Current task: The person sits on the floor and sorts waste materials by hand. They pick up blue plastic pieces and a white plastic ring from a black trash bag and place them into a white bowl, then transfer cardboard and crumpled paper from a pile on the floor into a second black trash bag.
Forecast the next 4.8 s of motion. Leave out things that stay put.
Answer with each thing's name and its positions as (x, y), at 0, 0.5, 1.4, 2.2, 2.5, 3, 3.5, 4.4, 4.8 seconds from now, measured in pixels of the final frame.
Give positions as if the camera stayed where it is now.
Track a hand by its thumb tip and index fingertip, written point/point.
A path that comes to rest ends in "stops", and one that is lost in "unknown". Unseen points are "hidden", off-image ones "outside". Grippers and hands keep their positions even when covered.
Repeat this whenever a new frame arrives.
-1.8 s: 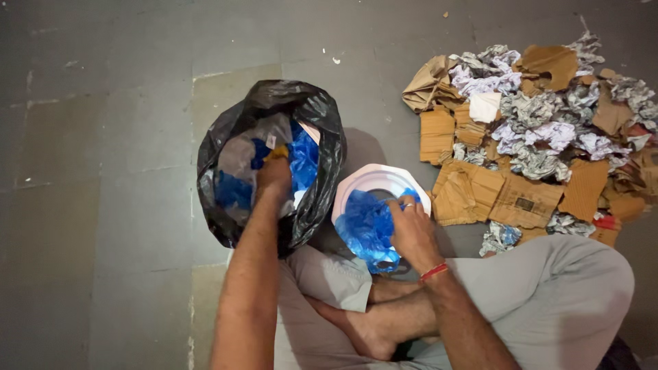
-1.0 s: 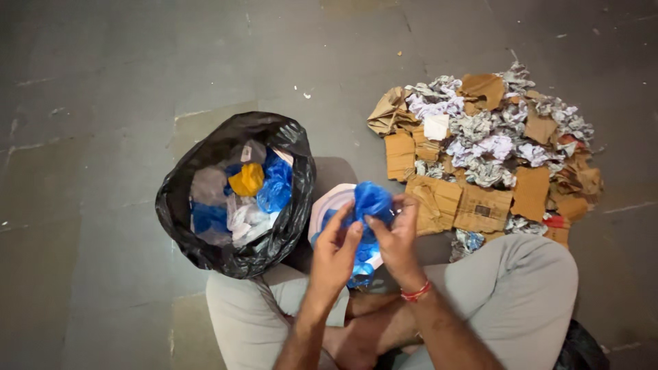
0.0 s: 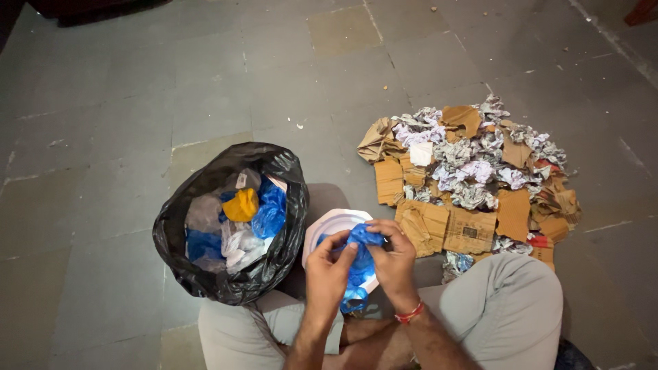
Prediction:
blue plastic piece: (363, 238) (363, 232) (360, 231) (229, 197) hidden hidden hidden hidden hidden
blue plastic piece: hidden hidden hidden (368, 236) (369, 234) (363, 237) (345, 225) (226, 200) hidden
blue plastic piece: (358, 269) (358, 269) (358, 269) (358, 269) (358, 269) (358, 269) (358, 269) (358, 269) (328, 258)
left hand: (354, 246)/(352, 235) (347, 239)/(345, 232) (352, 238)/(345, 235) (229, 203)/(227, 199) (249, 228)/(247, 223) (271, 224)/(270, 220) (348, 234)/(344, 222) (236, 210)/(234, 204) (258, 238)/(257, 239)
right hand: (366, 241)/(368, 231) (367, 235)/(370, 216) (367, 240)/(366, 230) (359, 252)/(359, 235) (357, 266)/(346, 239) (369, 242)/(365, 220) (365, 239)/(363, 216) (350, 246)/(352, 227) (348, 266)/(353, 235)

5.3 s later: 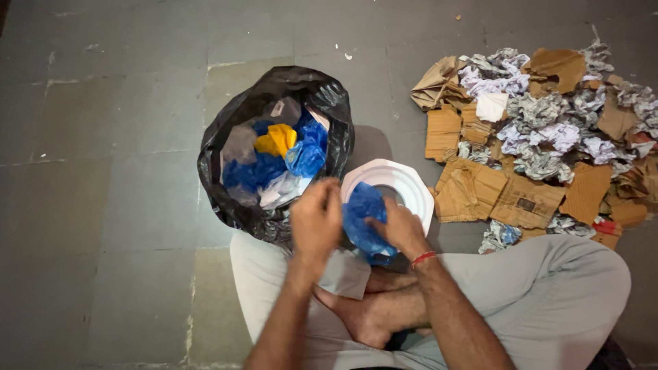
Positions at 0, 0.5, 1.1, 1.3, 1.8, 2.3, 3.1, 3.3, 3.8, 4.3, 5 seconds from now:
blue plastic piece: (365, 214) (389, 191) (392, 195) (404, 196) (389, 197) (256, 170) hidden hidden hidden hidden hidden
blue plastic piece: hidden hidden hidden hidden hidden (386, 222) (409, 203) (405, 189) (416, 193) (306, 165) (287, 160)
left hand: (334, 189)/(336, 182) (382, 213)/(365, 188) (373, 196)/(377, 183) (389, 195)/(394, 185) (369, 197)/(368, 184) (281, 168)/(281, 159) (335, 184)/(334, 174) (399, 208)/(390, 181) (405, 193)/(416, 180) (309, 159)/(286, 142) (288, 166)/(281, 161)
right hand: (373, 220)/(384, 201) (403, 199)/(404, 187) (401, 220)/(399, 194) (398, 220)/(400, 193) (400, 224)/(397, 200) (385, 221)/(394, 191) (404, 212)/(406, 187) (408, 202)/(420, 175) (426, 212)/(442, 193) (433, 194)/(433, 185) (399, 201)/(399, 187)

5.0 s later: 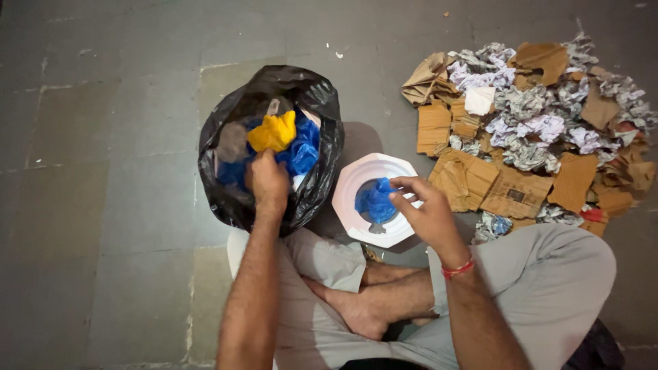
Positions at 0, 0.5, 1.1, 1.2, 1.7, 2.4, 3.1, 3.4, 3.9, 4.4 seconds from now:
white octagonal foam ring: (378, 200) (378, 200) (378, 200) (378, 200) (378, 200) (408, 179) (432, 129) (433, 121) (429, 122) (445, 92)
blue plastic piece: (377, 200) (378, 201) (391, 187) (390, 189) (374, 196) hidden hidden hidden hidden hidden
left hand: (282, 165)/(275, 160) (304, 176)/(299, 177) (386, 197)/(382, 172) (385, 193)/(384, 171) (375, 199)/(374, 183) (290, 169)/(293, 162) (418, 227)/(391, 167) (408, 219)/(393, 156) (412, 216)/(391, 146) (424, 226)/(364, 168)
right hand: (392, 198)/(392, 185) (380, 226)/(373, 194) (390, 196)/(401, 176) (391, 205)/(397, 181) (387, 208)/(392, 190) (399, 234)/(396, 213) (455, 212)/(463, 163) (435, 226)/(442, 195) (439, 222)/(451, 167) (488, 182)/(513, 137)

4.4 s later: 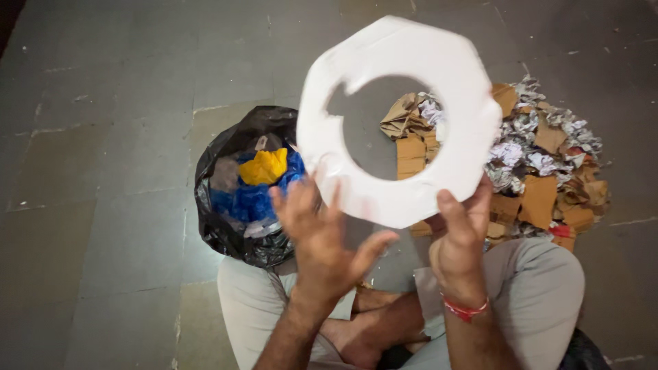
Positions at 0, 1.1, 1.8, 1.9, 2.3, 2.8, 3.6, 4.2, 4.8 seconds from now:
black trash bag: (259, 186) (259, 186) (259, 186) (259, 186) (259, 186) (259, 186) (259, 186) (259, 186) (225, 186)
white octagonal foam ring: (398, 121) (379, 152) (359, 155) (362, 154) (368, 155) (376, 154) (373, 178) (309, 148) (242, 174)
left hand: (390, 233)/(335, 182) (375, 236)/(339, 209) (321, 222)/(273, 192) (323, 223)/(270, 192) (334, 230)/(292, 191) (352, 229)/(313, 192) (322, 228)/(310, 194) (227, 188)/(177, 179) (178, 166)/(176, 161)
right hand: (441, 193)/(459, 157) (408, 206)/(419, 166) (430, 202)/(427, 167) (426, 200)/(428, 166) (424, 205)/(427, 170) (430, 206)/(438, 170) (443, 201)/(450, 166) (344, 193)/(386, 143) (278, 210)/(251, 184)

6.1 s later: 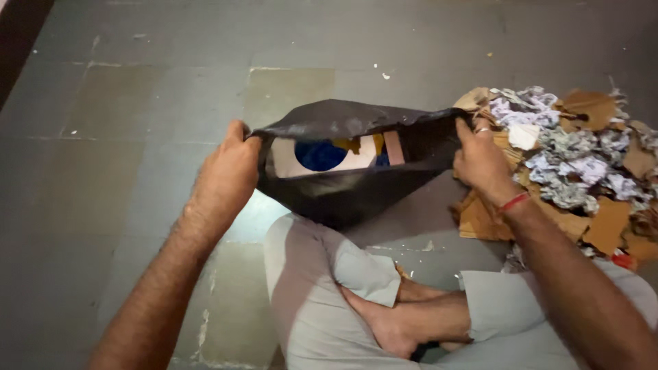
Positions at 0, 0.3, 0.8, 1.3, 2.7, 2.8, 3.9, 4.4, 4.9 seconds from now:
black trash bag: (355, 162) (379, 166) (384, 181) (356, 156) (204, 174) stops
white octagonal foam ring: (323, 155) (344, 149) (349, 168) (340, 155) (203, 165) stops
pile of cardboard and crumpled paper: (560, 177) (560, 177) (560, 177) (560, 177) (560, 177) (557, 175) (447, 192) (427, 174) (418, 168)
left hand: (249, 159)/(258, 146) (303, 174)/(290, 105) (299, 206)/(302, 122) (259, 140)/(267, 88) (446, 153)/(421, 125) (480, 118)/(442, 94) (411, 132)/(391, 122) (357, 138)/(344, 124) (326, 160)/(322, 151)
right hand: (462, 155)/(458, 122) (493, 185)/(477, 125) (492, 217)/(485, 129) (442, 154)/(461, 86) outside outside (499, 154)/(504, 151) (562, 134)/(579, 136) (587, 111)/(593, 116)

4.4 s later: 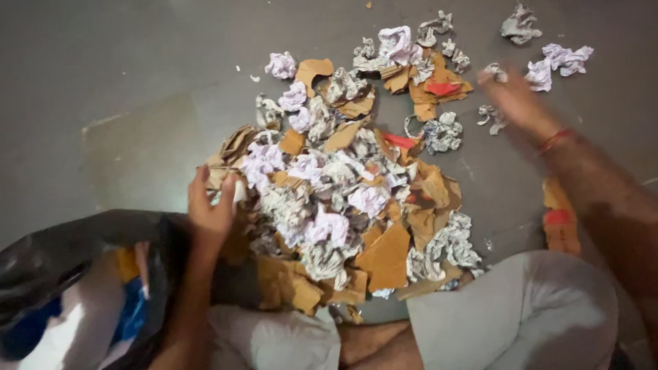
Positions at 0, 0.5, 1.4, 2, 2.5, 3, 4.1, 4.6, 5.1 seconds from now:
pile of cardboard and crumpled paper: (334, 195) (316, 196) stops
crumpled lilac paper ball: (539, 75) (539, 75) (478, 61) (431, 91) (431, 91) (431, 91) (431, 91) (431, 91) (433, 109)
small cardboard scrap: (556, 195) (556, 195) (556, 195) (556, 195) (470, 190) (406, 226) stops
left hand: (231, 186)/(209, 170) (198, 240)/(189, 230) (202, 238)/(197, 228) (210, 233)/(205, 223) (214, 236)/(207, 227) (212, 234)/(205, 222) (203, 222)/(210, 220) (209, 220)/(199, 217) (204, 208)/(174, 200)
right hand: (477, 74)/(500, 60) (501, 20)/(510, 21) (456, 71)/(470, 70) (500, 117)/(511, 116) (476, 199)/(473, 185) (460, 195)/(473, 215) (431, 209)/(442, 202) (412, 209)/(426, 209) (439, 122)/(467, 104)

